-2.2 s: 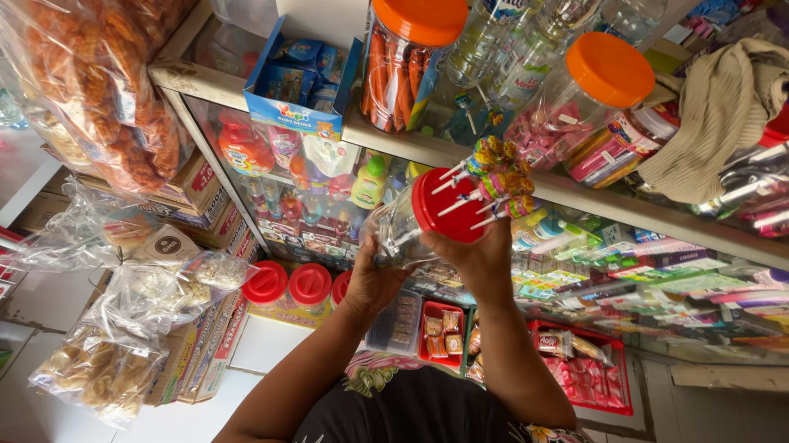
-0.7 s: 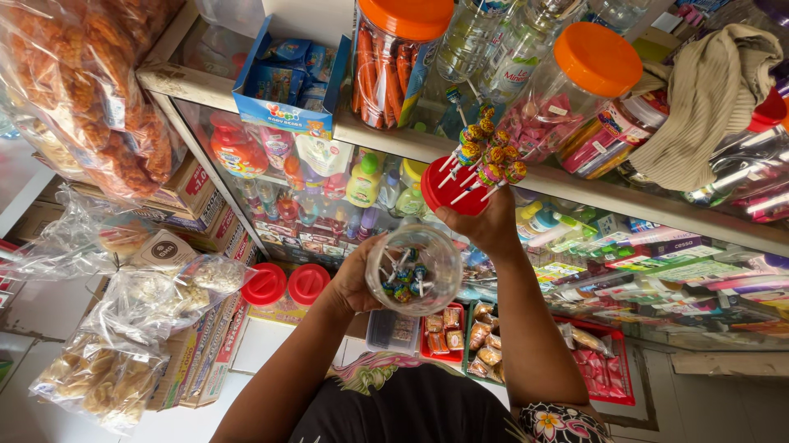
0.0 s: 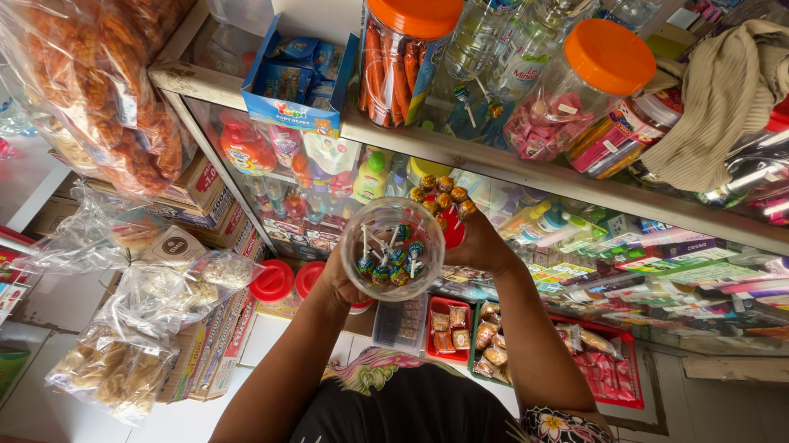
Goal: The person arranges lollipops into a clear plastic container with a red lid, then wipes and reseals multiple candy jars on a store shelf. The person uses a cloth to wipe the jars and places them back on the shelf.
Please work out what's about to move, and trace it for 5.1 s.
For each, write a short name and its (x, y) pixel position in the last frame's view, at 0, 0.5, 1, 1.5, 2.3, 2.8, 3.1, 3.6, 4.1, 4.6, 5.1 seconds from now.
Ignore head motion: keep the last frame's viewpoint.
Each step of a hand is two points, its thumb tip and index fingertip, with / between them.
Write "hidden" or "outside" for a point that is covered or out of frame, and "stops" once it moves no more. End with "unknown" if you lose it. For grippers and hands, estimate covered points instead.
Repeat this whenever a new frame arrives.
clear plastic lollipop jar: (392, 251) (396, 264) (404, 282) (407, 296) (408, 330) (409, 326) (413, 325) (410, 320) (410, 315) (407, 331) (390, 304)
red lid studded with lollipops: (444, 226) (430, 228) (422, 226) (416, 232) (418, 261) (418, 254) (416, 251) (416, 249) (412, 251) (418, 268) (428, 241)
yellow-wrapped lollipop: hidden hidden hidden hidden (445, 228) (438, 223) (440, 216) (494, 240) hidden hidden hidden
left hand: (368, 211)/(411, 224) (386, 226)/(414, 228) (391, 229)/(416, 234) (388, 245)/(416, 254) (395, 267)/(422, 278) (398, 258)/(421, 268) (398, 260)/(421, 263) (398, 258)/(420, 266) (397, 259)/(420, 264) (403, 271)/(422, 286) (366, 236)/(403, 261)
right hand: (426, 260)/(429, 194) (437, 260)/(435, 191) (435, 260)/(431, 189) (428, 265)/(425, 197) (432, 262)/(424, 230) (439, 253)/(444, 225) (423, 264)/(431, 244) (465, 252)/(468, 247) (451, 272)/(446, 247) (433, 298)/(419, 228) (433, 268)/(435, 208)

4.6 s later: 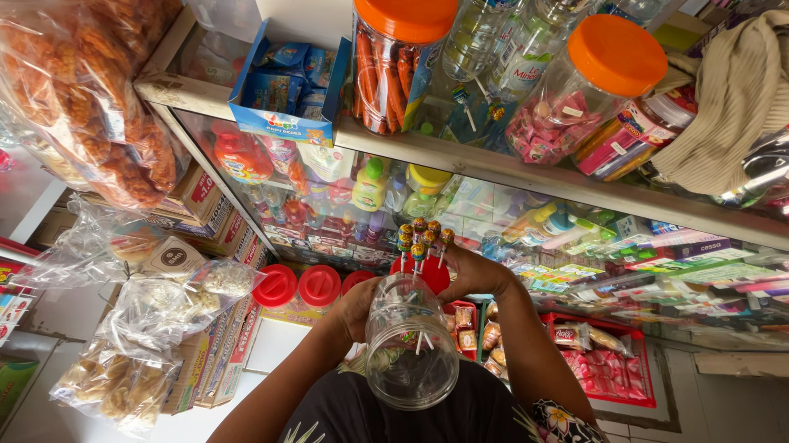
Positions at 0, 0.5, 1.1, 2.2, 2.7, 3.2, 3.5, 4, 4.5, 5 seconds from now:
clear plastic lollipop jar: (409, 341) (392, 312) (401, 255) (406, 258) (401, 246) (397, 247) (395, 246) (392, 236) (397, 228) (399, 230)
red lid studded with lollipops: (420, 274) (430, 247) (444, 233) (441, 237) (427, 220) (414, 229) (416, 222) (411, 210) (416, 196) (427, 203)
blue-green wrapped lollipop: (462, 100) (462, 100) (462, 100) (462, 100) (462, 100) (462, 100) (462, 100) (475, 147) (490, 207) (459, 215)
left hand: (404, 279)/(424, 294) (366, 243)/(405, 268) (347, 230)/(402, 243) (371, 234)/(405, 245) (361, 232)/(400, 226) (358, 228)/(401, 222) (353, 228)/(395, 214) (349, 225)/(389, 211) (356, 225)/(388, 206) (361, 225)/(392, 210)
right hand: (436, 305)/(420, 233) (436, 274)/(437, 212) (451, 281)/(460, 196) (441, 281)/(449, 212) (395, 245)/(455, 193) (406, 272)/(437, 205) (445, 260)/(449, 177) (476, 110)/(475, 101) (458, 217)/(465, 206) (438, 222)/(444, 218)

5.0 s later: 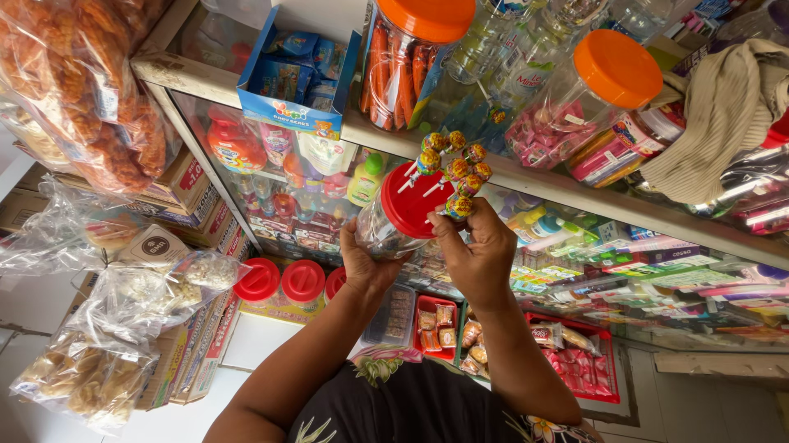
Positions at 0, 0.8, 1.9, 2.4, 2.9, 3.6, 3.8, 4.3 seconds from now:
clear plastic lollipop jar: (391, 225) (396, 221) (401, 219) (402, 223) (400, 226) (402, 226) (411, 220) (473, 139)
red lid studded with lollipops: (419, 199) (424, 191) (429, 188) (434, 195) (430, 201) (435, 202) (447, 193) (520, 88)
blue-green wrapped lollipop: (457, 207) (466, 189) (470, 178) hidden hidden hidden hidden hidden
multicolour wrapped lollipop: (496, 113) hidden (505, 222) (451, 205) (444, 204) (453, 189) (460, 174) hidden
left hand: (353, 219)/(384, 205) (354, 216)/(385, 200) (361, 217)/(389, 201) (363, 219)/(390, 205) (360, 219)/(392, 206) (362, 215)/(397, 202) (375, 205)/(415, 190) (407, 165)/(423, 165)
right hand: (435, 214)/(442, 211) (461, 121)/(467, 112) (473, 222)/(498, 199) (429, 210)/(441, 197) (423, 208)/(433, 197) (432, 259)/(545, 168) (419, 259)/(495, 175) (465, 139)/(541, 82)

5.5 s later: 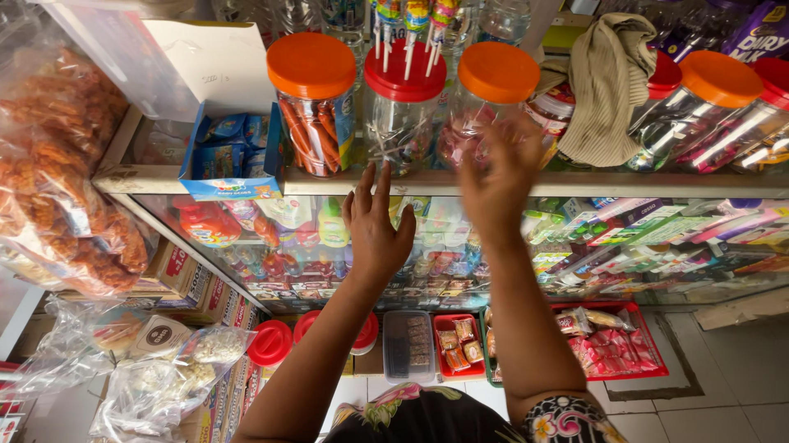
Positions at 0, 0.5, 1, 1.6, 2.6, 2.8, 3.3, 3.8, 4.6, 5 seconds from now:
beige ribbed cloth: (608, 90) (611, 60) (540, 84) (602, 104) (668, 78) (696, 85) outside outside outside outside
clear jar of pink candies: (481, 119) (481, 119) (481, 119) (481, 119) (481, 119) (481, 119) (481, 119) (481, 119) (514, 174) (502, 242)
orange lid of pink candy jar: (498, 71) (498, 71) (498, 71) (498, 71) (498, 71) (498, 71) (498, 71) (498, 71) (585, 126) (575, 224)
left hand: (408, 208)/(385, 163) (489, 192)/(477, 141) (536, 134)/(505, 82) (569, 208)/(561, 158) (611, 211)/(612, 157) (646, 191)/(641, 137) (701, 103)/(653, 41) (705, 146)/(742, 91) (466, 218)/(485, 176) (452, 231)/(491, 222)
right hand: (466, 149)/(479, 124) (603, 60)/(639, 18) (525, 98)/(531, 58) (570, 121)/(589, 72) (638, 88)/(661, 60) (653, 96)/(674, 67) outside (757, 44)/(783, 18) (578, 176)/(625, 79) (587, 259)/(593, 174)

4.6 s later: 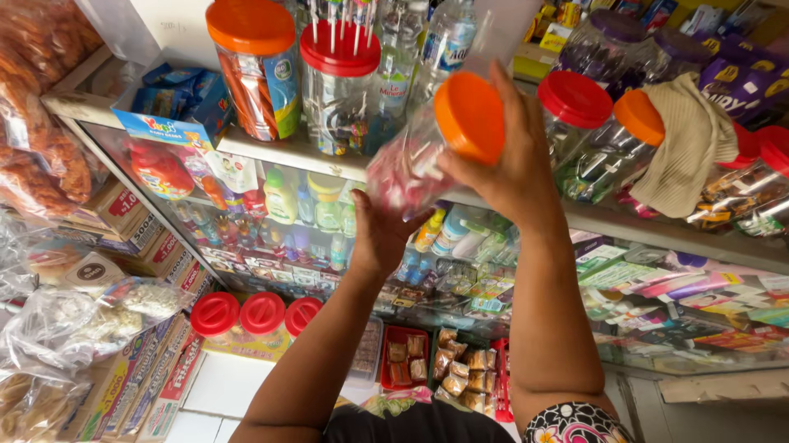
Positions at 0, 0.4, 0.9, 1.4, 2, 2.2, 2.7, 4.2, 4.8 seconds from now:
clear jar of pink candies: (419, 162) (403, 229) (391, 267) (399, 242) (398, 240) (397, 237) (409, 203) (426, 128) (426, 128)
orange lid of pink candy jar: (470, 118) (445, 212) (465, 228) (443, 220) (443, 215) (434, 207) (435, 166) (440, 81) (440, 81)
pink-labelled tub of candy sticks: (484, 134) (484, 134) (484, 134) (484, 134) (484, 134) (484, 134) (484, 134) (485, 147) (463, 226)
pale pink lid with printed label: (503, 99) (503, 99) (503, 99) (503, 99) (503, 99) (503, 99) (503, 99) (503, 102) (507, 215)
left hand: (351, 190)/(391, 159) (357, 210)/(404, 212) (333, 216)/(391, 207) (358, 223)/(406, 229) (355, 222)/(403, 221) (355, 223)/(407, 220) (355, 203)/(405, 192) (432, 207)/(443, 198) (419, 221)/(448, 206)
right hand: (446, 161)/(496, 73) (439, 244)/(455, 160) (495, 257)/(453, 179) (441, 257)/(427, 187) (434, 246)/(421, 184) (423, 234)/(414, 174) (462, 146)/(421, 125) (482, 131)/(512, 80) (480, 238)/(517, 174)

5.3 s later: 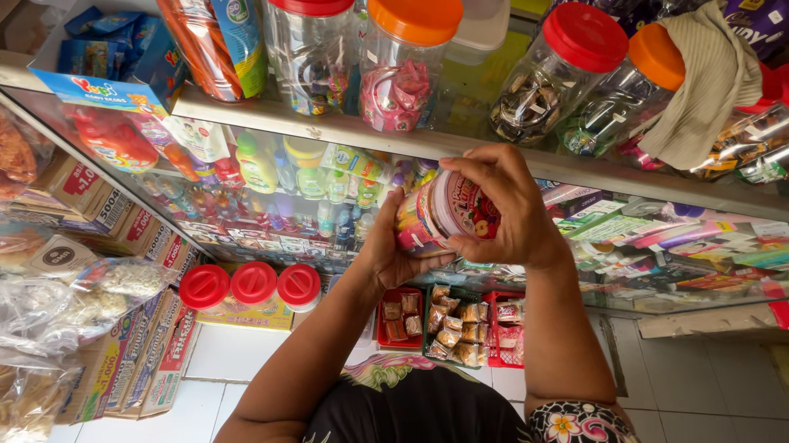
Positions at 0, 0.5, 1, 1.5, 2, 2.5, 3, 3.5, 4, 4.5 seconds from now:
pink-labelled tub of candy sticks: (430, 218) (424, 209) (426, 228) (431, 243) (427, 245) (423, 233) (420, 226) (431, 209) (459, 107) (453, 80)
pale pink lid with printed label: (469, 204) (464, 183) (454, 202) (495, 178) (483, 192) (459, 216) (456, 208) (466, 186) (490, 64) (475, 32)
left hand: (396, 186)/(447, 203) (381, 188)/(431, 191) (395, 195)/(447, 219) (390, 198)/(446, 215) (390, 194)/(442, 210) (387, 194)/(437, 211) (390, 201)/(436, 218) (394, 184)/(437, 190) (408, 125)/(469, 141) (466, 141)/(474, 125)
right hand: (451, 238)/(452, 163) (452, 200)/(450, 139) (447, 237)/(425, 186) (551, 170)/(472, 129) (532, 189)/(464, 146) (457, 240)/(448, 176) (453, 231)/(430, 178) (448, 200)/(452, 149) (470, 109)/(480, 35) (462, 69)/(460, 14)

